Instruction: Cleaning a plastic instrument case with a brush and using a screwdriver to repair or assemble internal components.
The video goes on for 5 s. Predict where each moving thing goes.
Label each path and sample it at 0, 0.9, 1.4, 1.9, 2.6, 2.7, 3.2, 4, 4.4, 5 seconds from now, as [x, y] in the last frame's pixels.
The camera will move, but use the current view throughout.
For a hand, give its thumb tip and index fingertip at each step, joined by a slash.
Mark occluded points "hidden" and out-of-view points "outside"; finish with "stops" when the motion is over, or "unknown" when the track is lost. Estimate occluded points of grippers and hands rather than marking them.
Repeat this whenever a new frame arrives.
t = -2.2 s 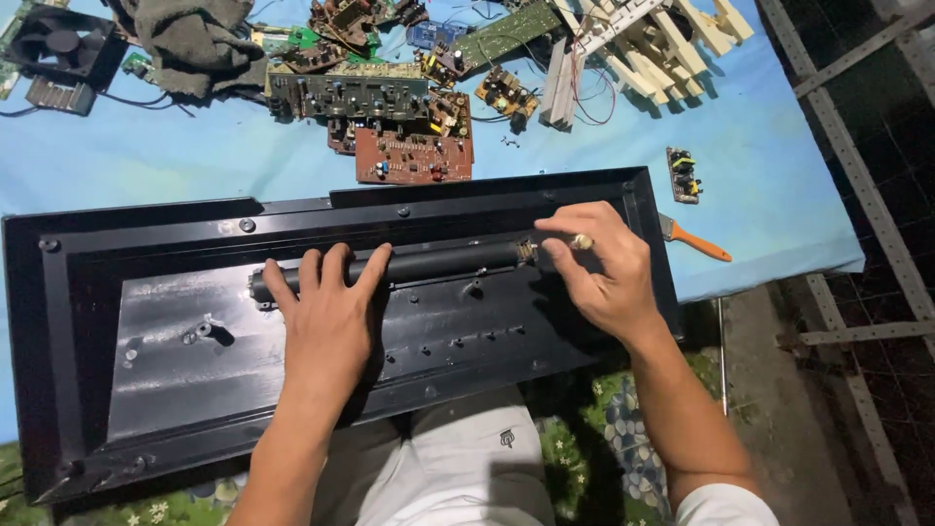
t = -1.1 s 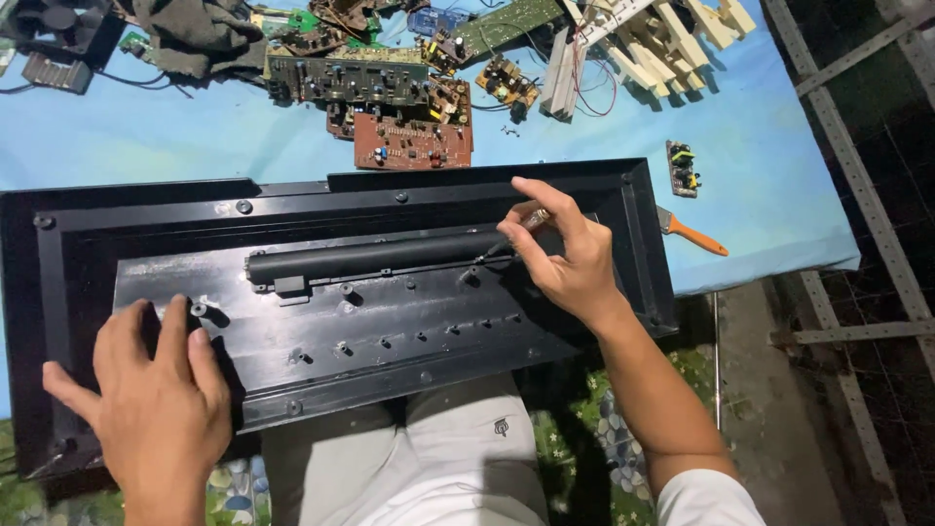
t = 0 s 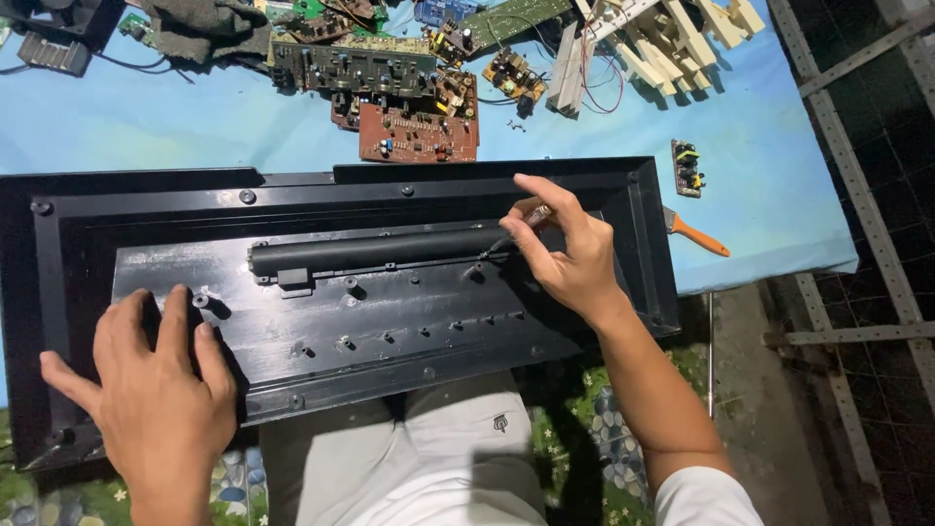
right hand: [507, 222]/[524, 175] [517, 226]/[520, 180] [503, 223]/[512, 187] [505, 221]/[517, 187] [506, 242]/[505, 198] [503, 240]/[508, 203] [496, 240]/[511, 184] [502, 233]/[511, 186] [501, 233]/[512, 178] [499, 234]/[508, 188]

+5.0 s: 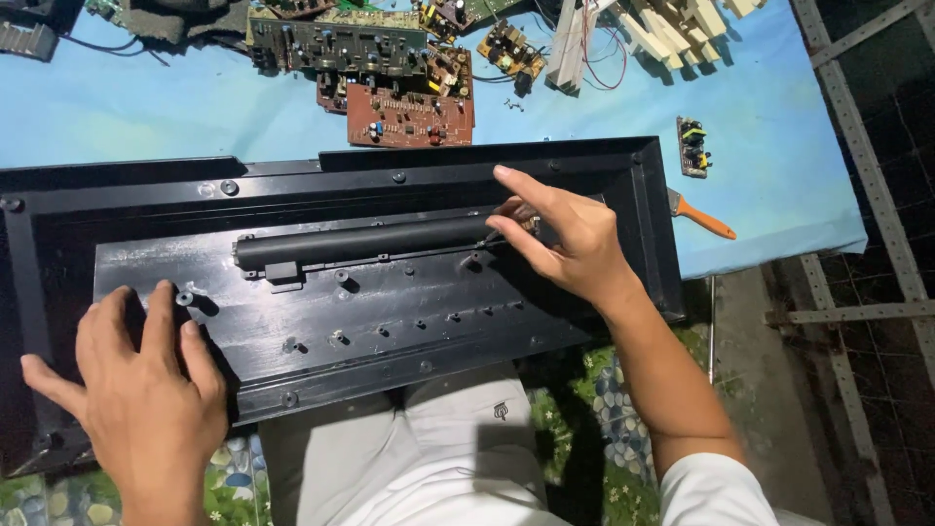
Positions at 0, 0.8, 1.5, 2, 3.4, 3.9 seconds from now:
small metal screwdriver: [507, 221] [505, 220] [508, 220] [502, 223] [548, 202] [555, 65]
left hand: [185, 333]/[163, 295] [184, 335]/[166, 297] [185, 338]/[165, 297] [187, 337]/[167, 297] [189, 331]/[146, 287] [305, 310]/[264, 243]
right hand: [496, 220]/[505, 171] [496, 220]/[507, 164] [498, 219]/[515, 167] [503, 227]/[504, 163] [534, 211]/[551, 148] [557, 84]/[547, 62]

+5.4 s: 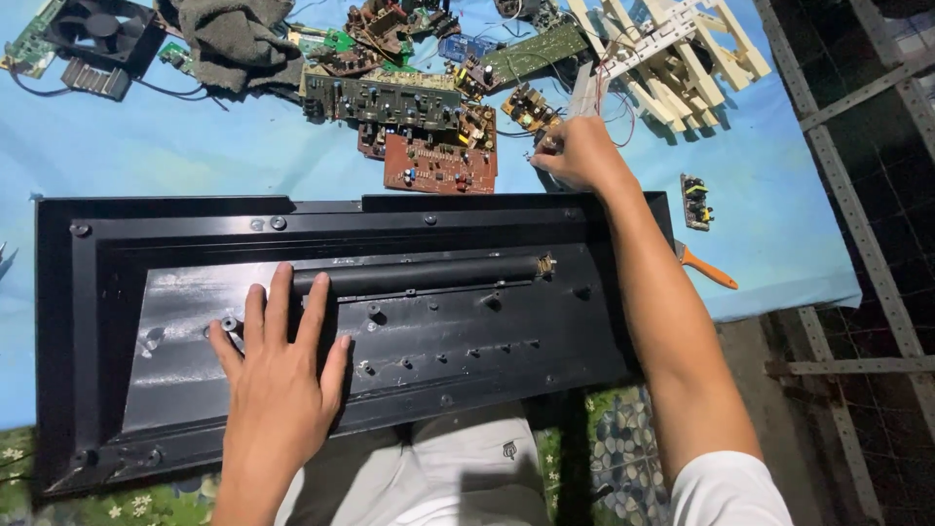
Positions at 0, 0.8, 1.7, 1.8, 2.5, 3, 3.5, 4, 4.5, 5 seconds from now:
small metal screwdriver: [546, 142] [433, 248] [456, 232] [459, 232] [460, 232] [462, 232] [413, 260] [416, 242] [419, 234] [423, 229]
left hand: [345, 345]/[319, 281] [343, 351]/[318, 288] [345, 353]/[321, 289] [345, 353]/[321, 290] [343, 351]/[319, 287] [344, 350]/[320, 287] [358, 344]/[328, 282] [397, 294]/[384, 243] [391, 288]/[384, 257] [387, 285]/[377, 258]
right hand: [540, 163]/[544, 151] [440, 258]/[419, 249] [427, 257]/[403, 252] [424, 256]/[403, 252] [424, 255]/[401, 249] [424, 255]/[404, 251] [413, 261]/[404, 259] [409, 252]/[408, 248] [398, 254]/[408, 244] [395, 258]/[427, 240]

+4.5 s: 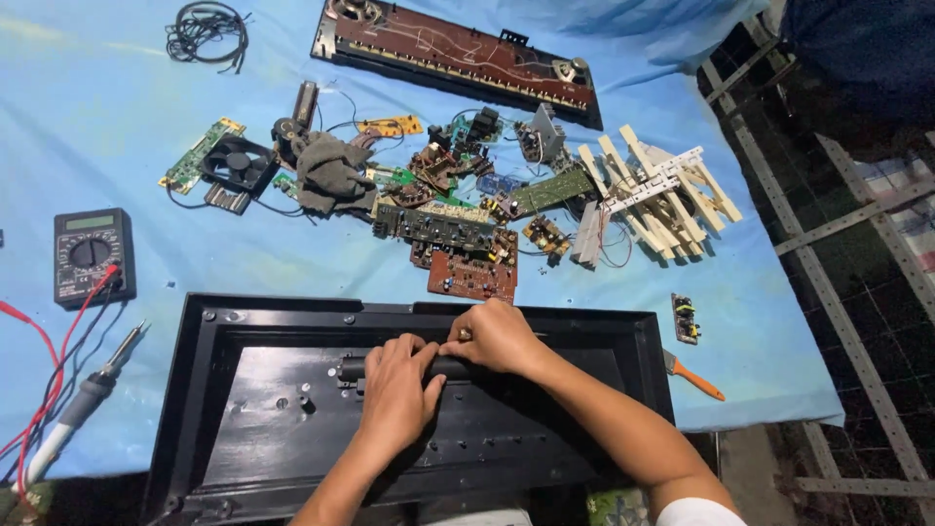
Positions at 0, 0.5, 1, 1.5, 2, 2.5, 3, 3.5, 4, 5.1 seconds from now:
small metal screwdriver: [466, 333] [469, 330] [470, 328] [463, 348] [486, 336] [463, 347] [464, 342] [463, 335] [463, 334] [482, 338]

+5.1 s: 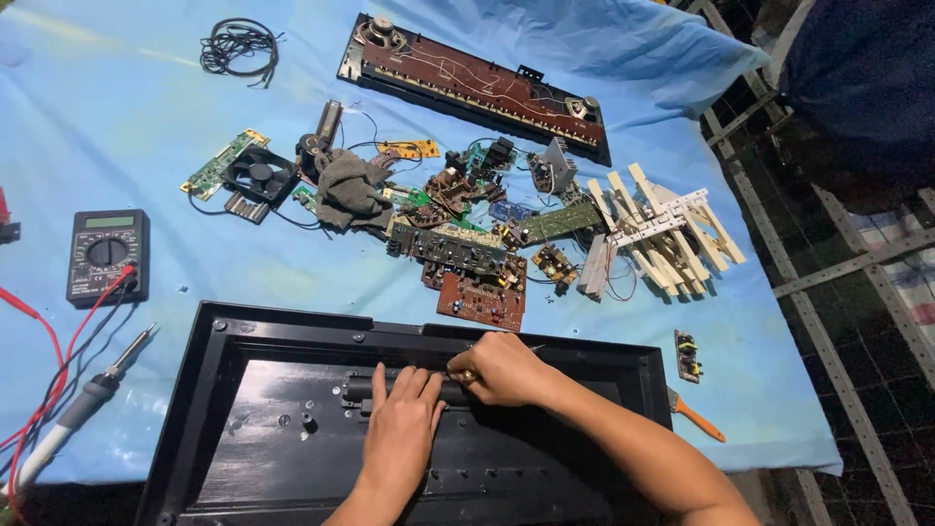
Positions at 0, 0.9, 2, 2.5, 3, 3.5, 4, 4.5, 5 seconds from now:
small metal screwdriver: [494, 367] [489, 366] [470, 373] [471, 375] [471, 375] [501, 346] [505, 341] [483, 352] [478, 356]
left hand: [441, 405]/[435, 378] [440, 407]/[436, 381] [441, 406]/[435, 380] [441, 408]/[436, 380] [438, 412]/[434, 378] [381, 411]/[360, 349] [332, 419]/[317, 376] [328, 413]/[320, 382] [329, 415]/[320, 384]
right hand: [476, 380]/[457, 369] [471, 380]/[451, 372] [463, 379]/[449, 371] [461, 381]/[451, 375] [457, 380]/[451, 375] [499, 354]/[481, 341] [506, 342]/[501, 317] [475, 350]/[471, 326] [470, 354]/[463, 331]

